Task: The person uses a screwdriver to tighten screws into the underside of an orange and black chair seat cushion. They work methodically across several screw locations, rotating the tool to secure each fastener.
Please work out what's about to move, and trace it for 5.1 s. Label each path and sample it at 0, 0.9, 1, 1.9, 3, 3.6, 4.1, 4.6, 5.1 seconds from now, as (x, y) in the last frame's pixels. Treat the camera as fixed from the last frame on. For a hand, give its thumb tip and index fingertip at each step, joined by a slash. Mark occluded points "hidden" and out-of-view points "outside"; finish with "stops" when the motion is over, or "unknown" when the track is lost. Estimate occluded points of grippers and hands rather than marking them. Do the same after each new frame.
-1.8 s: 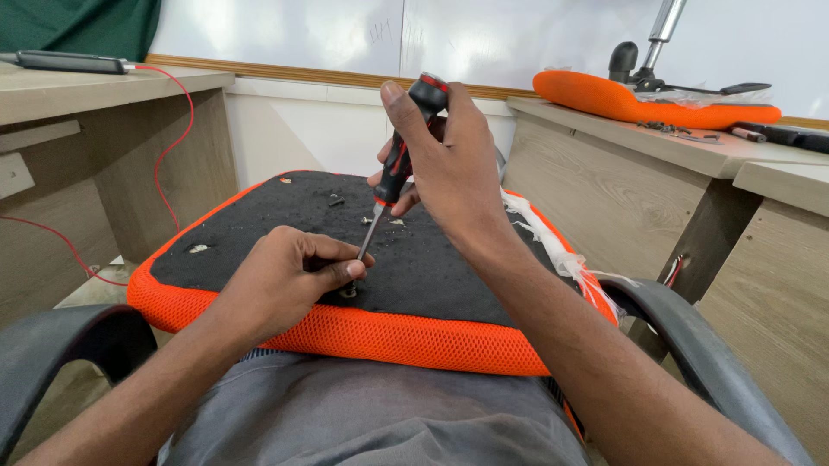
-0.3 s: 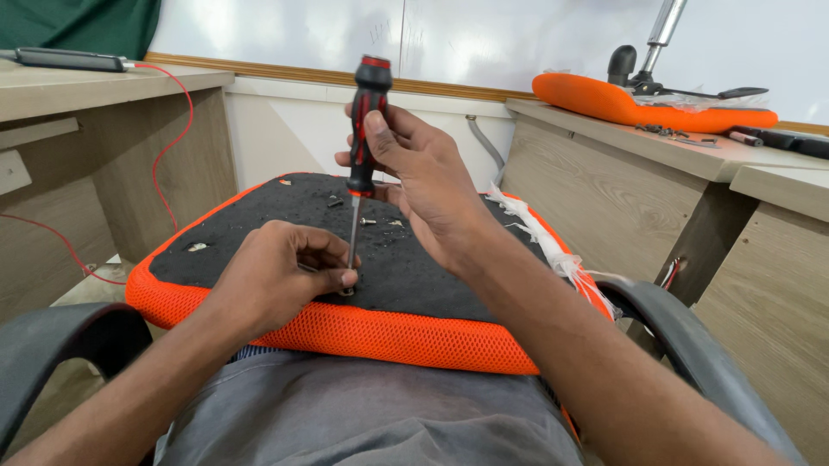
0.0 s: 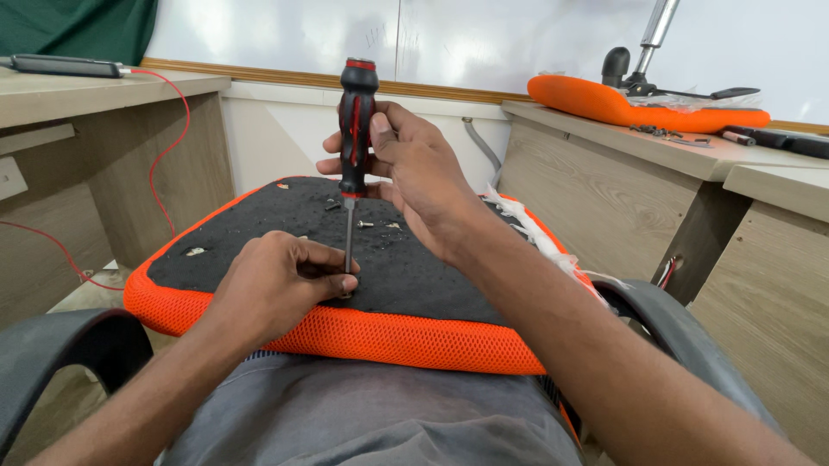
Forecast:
left hand: (352, 284)/(345, 268) (351, 282)/(343, 273) (352, 281)/(344, 271) (327, 271)/(342, 270) (337, 291)/(343, 282) (345, 293)/(341, 287) stops
right hand: (375, 111)/(342, 123) (358, 146)/(349, 138) (330, 160)/(338, 148) (349, 164)/(343, 147) (326, 172)/(355, 149) (326, 184)/(328, 166) (340, 171)/(340, 164) (348, 167)/(344, 158) (352, 171)/(341, 152)

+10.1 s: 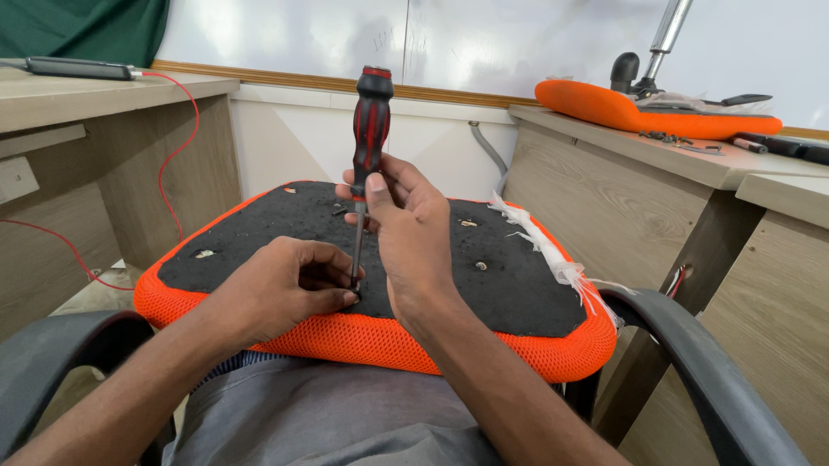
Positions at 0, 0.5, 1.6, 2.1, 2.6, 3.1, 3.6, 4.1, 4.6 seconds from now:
right hand: (370, 173)/(357, 155) (370, 175)/(359, 162) (354, 176)/(356, 156) (366, 177)/(362, 160) (369, 170)/(356, 159) (351, 178)/(357, 164) (346, 183)/(355, 166) (354, 172)/(358, 155) (369, 170)/(360, 152)

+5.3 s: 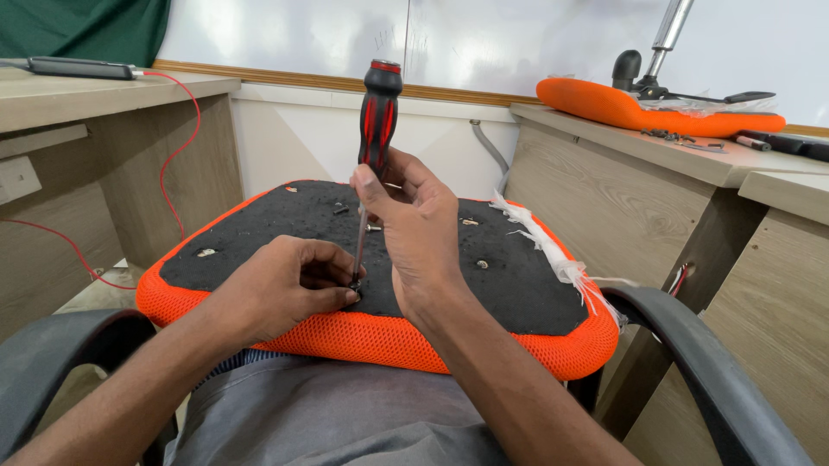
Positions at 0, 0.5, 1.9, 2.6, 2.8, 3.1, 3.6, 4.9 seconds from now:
right hand: (359, 171)/(360, 157) (373, 166)/(361, 151) (372, 165)/(358, 150) (347, 176)/(363, 145) (357, 170)/(354, 154) (360, 167)/(361, 148) (381, 166)/(364, 148) (372, 163)/(365, 144)

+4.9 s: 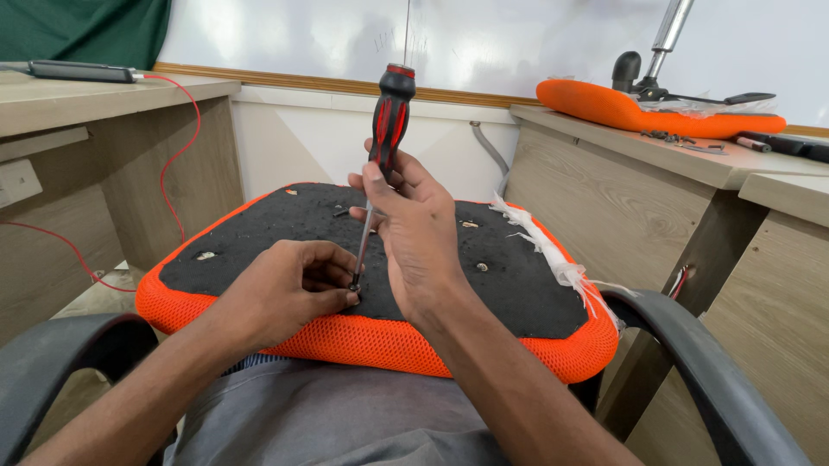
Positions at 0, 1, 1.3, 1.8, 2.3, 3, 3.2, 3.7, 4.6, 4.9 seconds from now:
right hand: (371, 167)/(365, 149) (367, 169)/(363, 150) (361, 166)/(362, 151) (374, 167)/(364, 144) (394, 163)/(378, 145) (374, 163)/(371, 154) (384, 160)/(365, 153) (379, 172)/(362, 157) (370, 168)/(358, 155) (379, 169)/(372, 149)

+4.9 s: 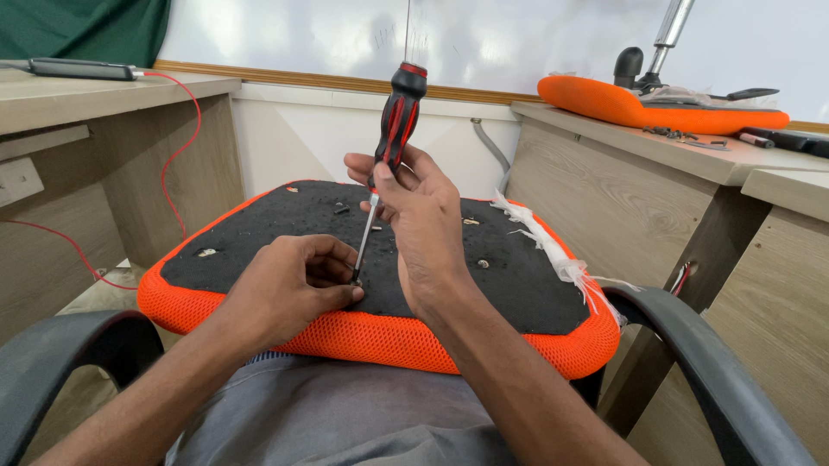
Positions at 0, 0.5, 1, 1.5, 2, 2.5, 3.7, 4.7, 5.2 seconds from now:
red and black screwdriver: (382, 172) (371, 169) (367, 167) (380, 170) (405, 165) (405, 188) (508, 204) (534, 204) (540, 208)
orange and black seat cushion: (377, 269) (377, 269) (377, 269) (377, 269) (377, 269) (377, 269) (377, 269) (379, 247) (425, 249)
small dark screw: (355, 285) (356, 284) (356, 284) (355, 284) (354, 274) (338, 253) (418, 246) stops
left hand: (362, 292)/(355, 274) (363, 292)/(354, 273) (363, 291)/(356, 271) (363, 292)/(353, 273) (361, 281)/(353, 263) (344, 265)/(337, 246) (316, 250)/(315, 240) (210, 241)/(212, 252) (348, 257)/(322, 284)
right hand: (381, 166)/(373, 145) (376, 166)/(364, 148) (366, 169)/(364, 150) (365, 169)/(365, 157) (407, 160)/(397, 135) (373, 203)/(387, 206) (479, 228)/(500, 228) (534, 225)/(535, 223) (534, 230)/(546, 229)

